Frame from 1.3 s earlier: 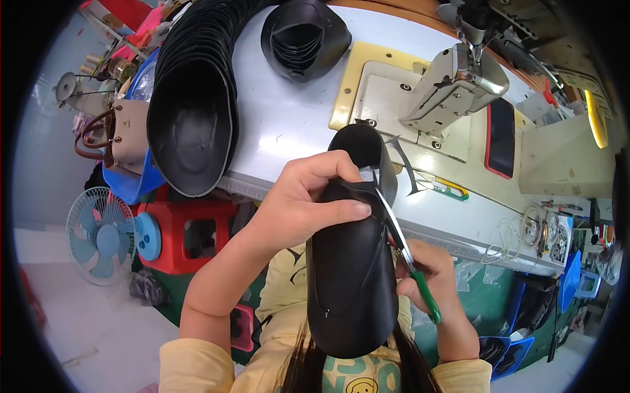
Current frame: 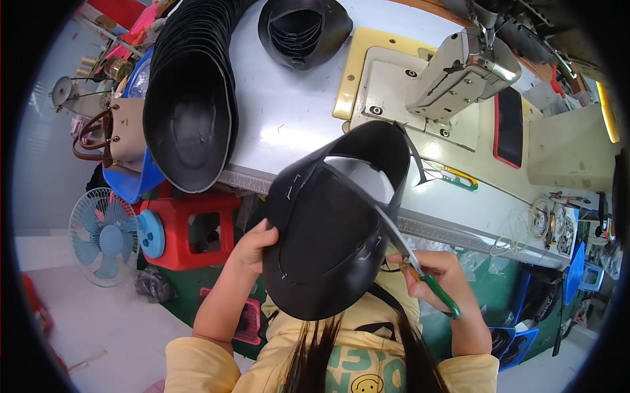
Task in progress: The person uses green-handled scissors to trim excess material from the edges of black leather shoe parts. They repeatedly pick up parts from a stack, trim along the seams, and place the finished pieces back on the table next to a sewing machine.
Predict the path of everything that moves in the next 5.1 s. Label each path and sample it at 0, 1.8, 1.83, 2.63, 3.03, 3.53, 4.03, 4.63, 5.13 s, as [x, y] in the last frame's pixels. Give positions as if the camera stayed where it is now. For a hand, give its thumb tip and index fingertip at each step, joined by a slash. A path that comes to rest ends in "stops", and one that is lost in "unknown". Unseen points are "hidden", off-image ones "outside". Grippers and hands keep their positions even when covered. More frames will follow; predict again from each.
green-handled scissors: [413, 263] [409, 275] [409, 275] [407, 279] [407, 278] [401, 276] [401, 283] [399, 284] [407, 291]
black leather shoe upper: [330, 226] [302, 223] [301, 224] [308, 224] [308, 223] [314, 226] [316, 229] [316, 224] [309, 246]
left hand: [275, 227]/[298, 210] [261, 242]/[264, 211] [260, 242]/[263, 211] [267, 244]/[273, 215] [267, 244]/[271, 219] [269, 260]/[277, 237] [287, 227]/[313, 196] [297, 225]/[317, 193] [315, 238]/[338, 213]
right hand: [400, 296]/[393, 259] [393, 308]/[388, 269] [394, 308]/[388, 269] [400, 313]/[382, 274] [395, 312]/[386, 274] [394, 313]/[385, 274] [399, 321]/[387, 284] [397, 318]/[382, 287] [400, 330]/[400, 289]

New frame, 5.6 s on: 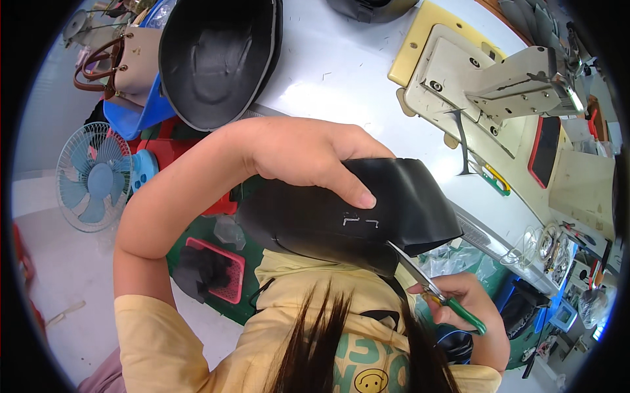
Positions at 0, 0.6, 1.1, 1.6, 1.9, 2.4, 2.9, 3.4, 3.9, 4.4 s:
green-handled scissors: [431, 287] [424, 291] [417, 298] [447, 234] [438, 236] [445, 241] [452, 258] [455, 259] stops
black leather shoe upper: [349, 216] [332, 226] [326, 239] [381, 148] [380, 153] [391, 164] [389, 170] [391, 171] [392, 176] [392, 179]
left hand: [371, 209]/[390, 190] [377, 232]/[391, 228] [376, 250]/[370, 245] [359, 183]/[378, 119] [373, 190]/[396, 154] [385, 201]/[407, 158] [409, 213]/[422, 152] [424, 223]/[437, 163] [416, 228]/[431, 164] [411, 232]/[432, 170]
right hand: [428, 325]/[415, 289] [414, 328]/[419, 285] [413, 332]/[421, 291] [410, 273]/[445, 212] [403, 263]/[436, 209] [410, 267]/[446, 216] [415, 288]/[453, 231] [416, 297]/[451, 235] [416, 296]/[455, 236] [413, 295]/[449, 240]

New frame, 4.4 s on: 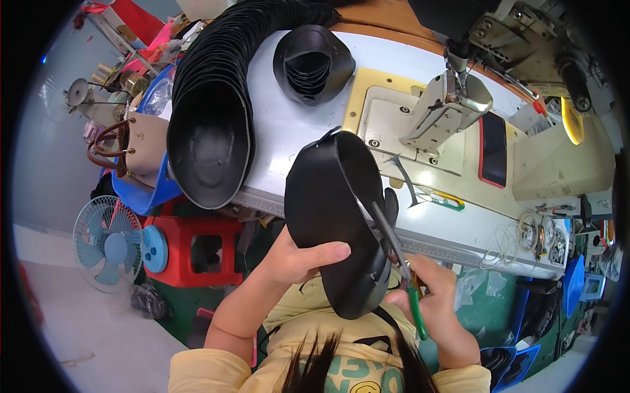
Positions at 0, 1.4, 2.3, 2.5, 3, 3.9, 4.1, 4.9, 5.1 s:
green-handled scissors: [406, 272] [427, 243] [406, 260] [416, 250] [404, 251] [397, 264] stops
black leather shoe upper: [335, 222] [217, 142] stops
black leather shoe upper: [314, 63] [314, 63] [310, 59] [304, 62] [353, 182] [330, 192] [328, 193] [321, 195] [319, 194]
left hand: [344, 251]/[354, 209] [249, 74]/[229, 96] [299, 70]/[273, 81] [307, 75]/[268, 77] [364, 239]/[366, 213] [345, 220]/[347, 196] [348, 215]/[349, 195] [343, 231]/[346, 205] [345, 235]/[348, 210]
right hand: [375, 303]/[396, 256] [424, 261]/[425, 236] [407, 268]/[405, 249] [411, 254]/[413, 233] [377, 259]/[396, 225] [384, 292]/[383, 257] [384, 291]/[382, 258] [382, 298]/[383, 264] [381, 297]/[382, 259]

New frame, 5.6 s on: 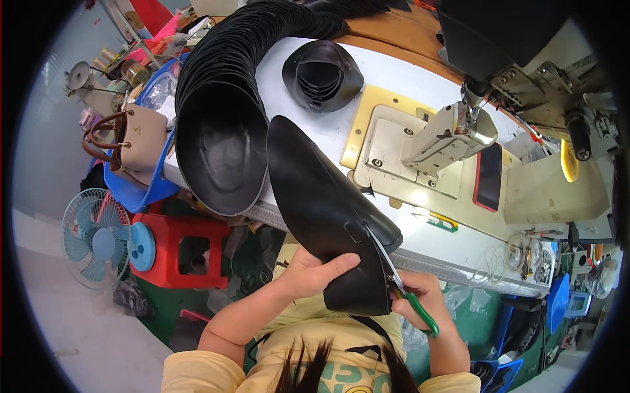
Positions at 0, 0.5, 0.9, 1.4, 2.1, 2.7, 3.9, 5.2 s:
green-handled scissors: [398, 282] [397, 281] [385, 290] [384, 305] [396, 269] [401, 274] [397, 283] [397, 285]
black leather shoe upper: [330, 218] [337, 218] [312, 236] [272, 297] [365, 264] [363, 272] [332, 268] [326, 267]
left hand: [353, 259]/[360, 237] [357, 261]/[361, 234] [260, 255]/[261, 224] [319, 292]/[337, 273] [367, 238]/[361, 230] [373, 243]/[362, 230] [364, 246]/[356, 226] [363, 255]/[368, 230]
right hand: [386, 310]/[380, 280] [383, 308]/[382, 281] [379, 310]/[386, 282] [397, 317]/[396, 292] [380, 297]/[383, 250] [393, 305]/[384, 261] [390, 310]/[380, 271] [383, 310]/[389, 284]

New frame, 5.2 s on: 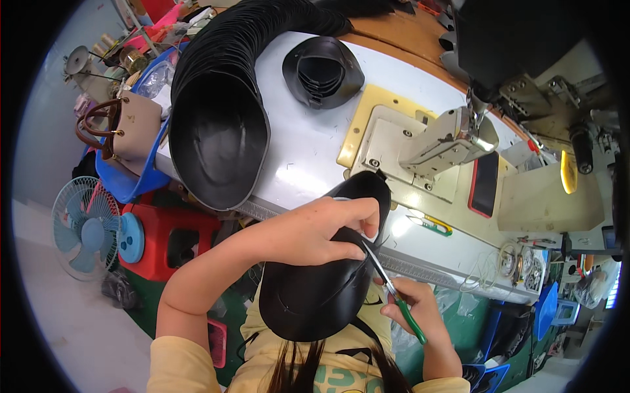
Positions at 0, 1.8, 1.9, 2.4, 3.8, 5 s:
green-handled scissors: [390, 287] [396, 297] [396, 300] [397, 301] [384, 312] [375, 323]
black leather shoe upper: [320, 267] [310, 247] [310, 247] [313, 251] [306, 265] [293, 289]
left hand: [359, 256]/[365, 231] [275, 258]/[279, 218] [274, 257]/[280, 218] [278, 262]/[289, 229] [298, 255]/[313, 237] [320, 285]/[330, 283]
right hand: [376, 312]/[382, 285] [386, 321]/[378, 294] [386, 324]/[381, 297] [391, 328]/[381, 300] [376, 342]/[375, 311] [376, 351]/[375, 318]

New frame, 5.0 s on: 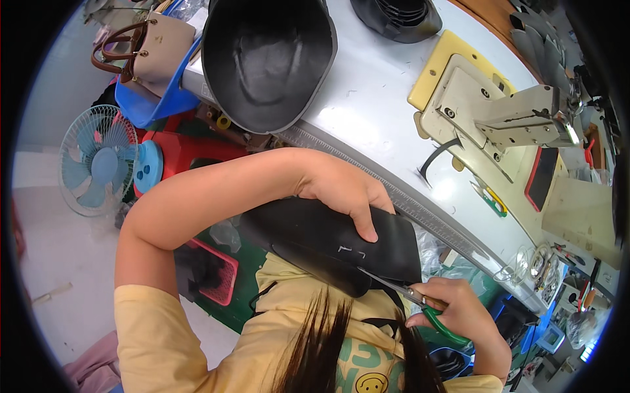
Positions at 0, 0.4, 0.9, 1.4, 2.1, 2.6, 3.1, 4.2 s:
green-handled scissors: [414, 297] [412, 298] [424, 309] [451, 237] [443, 255] [447, 258] [451, 262] [502, 251]
black leather shoe upper: [335, 244] [332, 243] [340, 250] [400, 175] [408, 187] [413, 203] [412, 186] [427, 232]
left hand: [370, 244]/[379, 243] [371, 249]/[381, 248] [359, 248]/[375, 240] [371, 185]/[388, 138] [408, 211]/[430, 184] [414, 185]/[426, 154] [418, 216]/[433, 173] [445, 275]/[464, 231]
right hand: [408, 329]/[415, 291] [403, 328]/[411, 292] [415, 336]/[423, 301] [418, 271]/[453, 219] [412, 284]/[430, 230] [417, 283]/[444, 236] [417, 288]/[449, 238] [466, 258]/[491, 223]

